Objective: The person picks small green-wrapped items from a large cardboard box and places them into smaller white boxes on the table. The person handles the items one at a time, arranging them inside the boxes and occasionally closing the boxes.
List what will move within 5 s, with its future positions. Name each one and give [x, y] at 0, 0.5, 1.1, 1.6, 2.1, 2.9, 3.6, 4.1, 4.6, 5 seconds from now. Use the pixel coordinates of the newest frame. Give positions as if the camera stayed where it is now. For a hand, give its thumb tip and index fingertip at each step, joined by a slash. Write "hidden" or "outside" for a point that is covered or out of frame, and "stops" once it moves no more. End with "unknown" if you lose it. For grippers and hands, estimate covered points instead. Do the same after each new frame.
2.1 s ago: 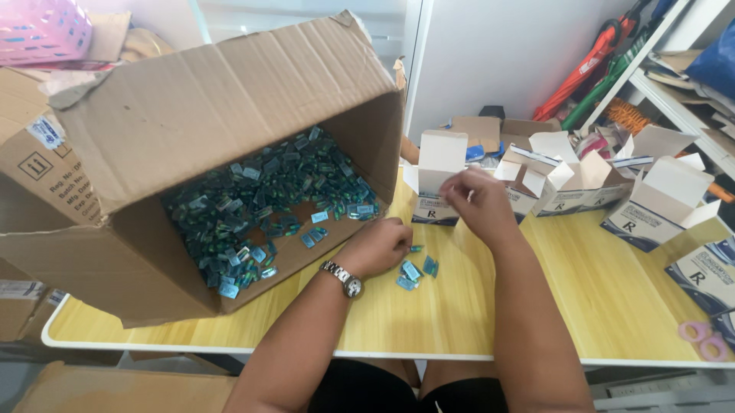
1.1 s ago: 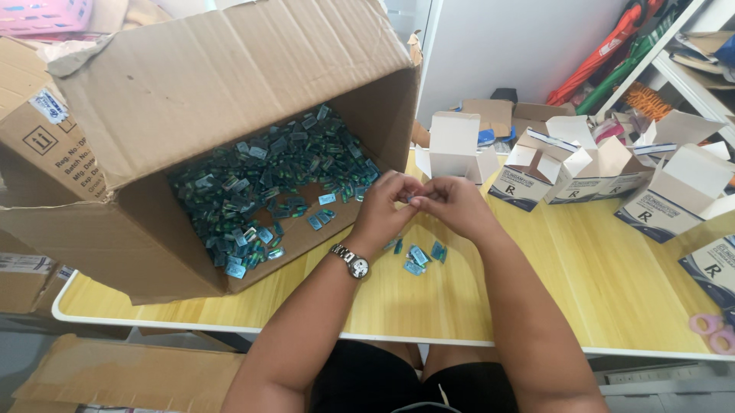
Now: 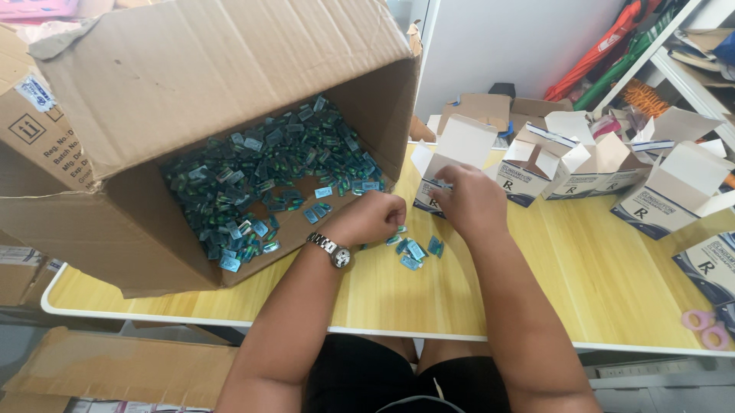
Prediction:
green-wrapped packet: hidden hidden [431, 245] [431, 245] [431, 245] [431, 245] [419, 211] [410, 185] [440, 181] hidden
left hand: [395, 226]/[397, 223] [383, 234]/[392, 228] [395, 245]/[391, 238] [407, 196]/[399, 185] [403, 251]/[404, 242] [420, 256]/[435, 238] [415, 193]/[418, 177] [413, 192]/[408, 165] [395, 236]/[388, 222] [400, 222]/[399, 206]
right hand: [432, 193]/[440, 180] [420, 264]/[416, 238] [429, 188]/[448, 167] [413, 194]/[412, 186] [425, 183]/[427, 164] [446, 166]/[448, 151] [413, 186]/[418, 177] [438, 175]/[450, 164] [446, 173]/[464, 145] [408, 223]/[413, 208]

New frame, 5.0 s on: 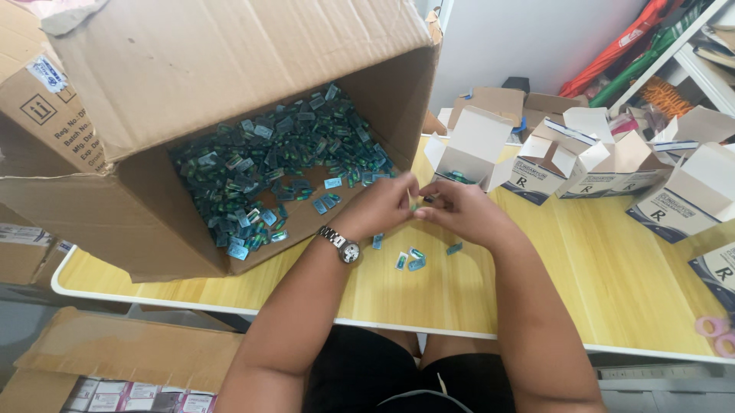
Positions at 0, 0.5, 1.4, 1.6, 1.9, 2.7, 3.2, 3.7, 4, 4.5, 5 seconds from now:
green-wrapped packet: [402, 260] [402, 260] [402, 260] [402, 260] [402, 260] [402, 260] [402, 260] [402, 260] [402, 260] [412, 242] [417, 193]
green-wrapped packet: [454, 248] [454, 248] [454, 248] [454, 248] [454, 248] [454, 248] [454, 248] [454, 248] [451, 249] [452, 168] hidden
green-wrapped packet: [416, 254] [416, 254] [416, 254] [416, 254] [416, 254] [420, 181] [443, 174] hidden hidden hidden hidden
green-wrapped packet: [417, 264] [417, 264] [397, 215] [405, 205] [418, 179] hidden hidden hidden hidden hidden hidden
left hand: [413, 213]/[411, 197] [413, 218]/[403, 206] [386, 225]/[404, 215] [400, 209]/[412, 195] [420, 195]/[414, 164] [426, 186]/[415, 179] [402, 216]/[406, 213] [420, 197]/[418, 177] [416, 256]/[412, 242] [408, 260]/[408, 240] [429, 203]/[412, 177]
right hand: [421, 215]/[426, 200] [455, 163]/[458, 145] [452, 164]/[452, 155] [453, 166]/[462, 141] [418, 183]/[420, 171] [419, 184]/[418, 172] [433, 178]/[435, 164] [455, 160]/[457, 153] [454, 245]/[443, 228] [464, 174]/[468, 166] [425, 191]/[420, 194]

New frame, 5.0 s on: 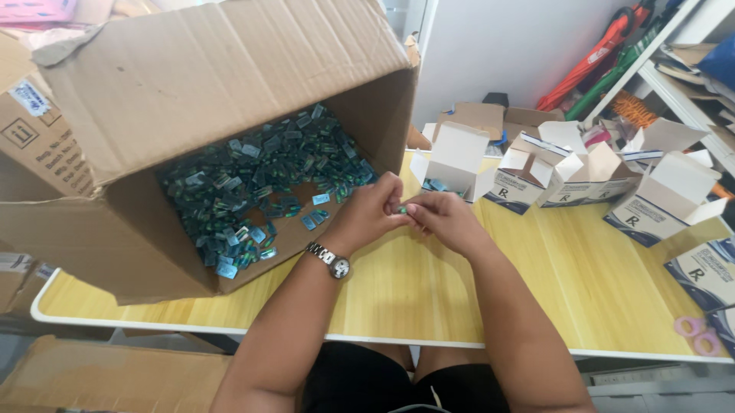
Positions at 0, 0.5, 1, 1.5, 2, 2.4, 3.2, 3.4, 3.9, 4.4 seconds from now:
handful of green-wrapped packets: hidden hidden hidden [378, 188] [384, 193] [401, 214] [388, 205] [385, 202] [390, 214] [393, 211]
left hand: [414, 219]/[398, 195] [346, 196]/[318, 160] [324, 171]/[327, 160] [371, 175]/[377, 169] [381, 180]/[387, 175] [400, 198]/[409, 196] [389, 185]/[395, 180] [385, 183]/[391, 178] [392, 191]/[398, 187] [396, 194]/[401, 191]
right hand: [410, 208]/[406, 211] [421, 190]/[424, 172] [397, 210]/[396, 197] [397, 205]/[401, 189] [434, 187]/[436, 186] [422, 199]/[420, 184] [420, 197]/[424, 195] [437, 187]/[452, 178] [402, 218]/[402, 212] [424, 205]/[425, 190]

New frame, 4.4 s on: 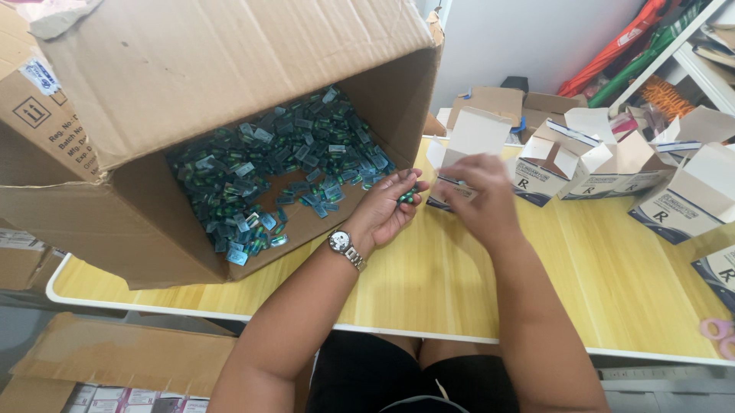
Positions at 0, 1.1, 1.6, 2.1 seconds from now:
left hand: [411, 177]/[417, 174] [419, 177]/[427, 176] [421, 183]/[428, 181] [422, 176]/[432, 182]
right hand: [441, 189]/[443, 173] [409, 210]/[415, 202] [469, 160]/[476, 161] [431, 195]/[436, 169]

